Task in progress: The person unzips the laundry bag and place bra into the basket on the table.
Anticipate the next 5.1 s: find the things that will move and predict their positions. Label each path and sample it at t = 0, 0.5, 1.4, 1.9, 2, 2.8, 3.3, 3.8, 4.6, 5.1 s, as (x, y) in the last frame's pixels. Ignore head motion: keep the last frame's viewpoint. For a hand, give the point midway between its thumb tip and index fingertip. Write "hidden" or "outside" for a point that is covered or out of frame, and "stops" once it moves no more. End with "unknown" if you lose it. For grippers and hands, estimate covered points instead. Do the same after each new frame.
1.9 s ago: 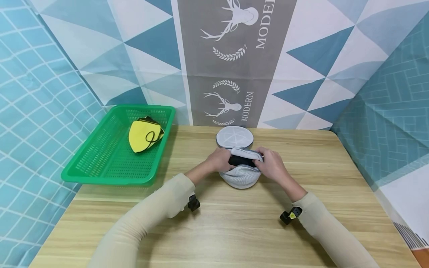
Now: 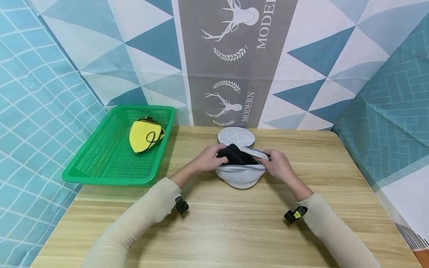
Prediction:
black bra: (236, 156) (239, 157) (246, 162) (246, 162) (246, 162) (247, 162) (244, 158) (237, 152) (240, 156) (240, 156)
left hand: (224, 158) (229, 161) (239, 163) (238, 165) (237, 165) (239, 162) (232, 158) (224, 152) (233, 152) (231, 151)

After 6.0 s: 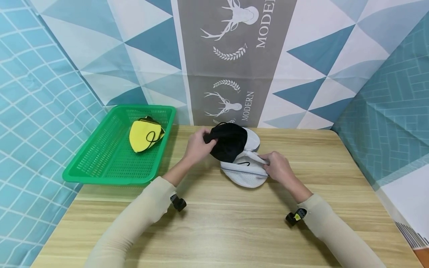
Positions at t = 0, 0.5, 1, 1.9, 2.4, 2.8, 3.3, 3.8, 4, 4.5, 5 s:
black bra: (228, 142) (227, 141) (227, 141) (225, 132) (221, 130) (214, 130) (203, 128) (189, 126) (185, 126) (177, 126) (163, 121)
left hand: (211, 138) (209, 137) (209, 137) (206, 127) (202, 125) (195, 126) (184, 123) (171, 122) (166, 122) (157, 121) (144, 115)

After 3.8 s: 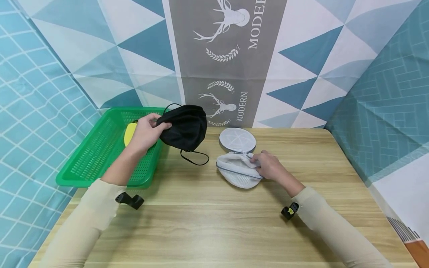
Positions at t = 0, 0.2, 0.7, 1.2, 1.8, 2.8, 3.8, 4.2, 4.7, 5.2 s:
black bra: (184, 127) (179, 128) (172, 127) (157, 123) (146, 122) (135, 123) (130, 128) (132, 131) (134, 133) (137, 134)
left hand: (165, 123) (161, 123) (151, 123) (138, 117) (124, 116) (110, 114) (107, 122) (110, 125) unknown

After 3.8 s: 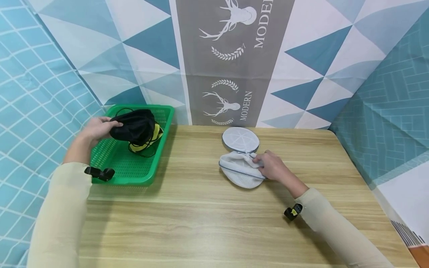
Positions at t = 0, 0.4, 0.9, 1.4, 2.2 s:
black bra: (134, 126) (136, 128) (138, 130) (140, 132) (138, 134)

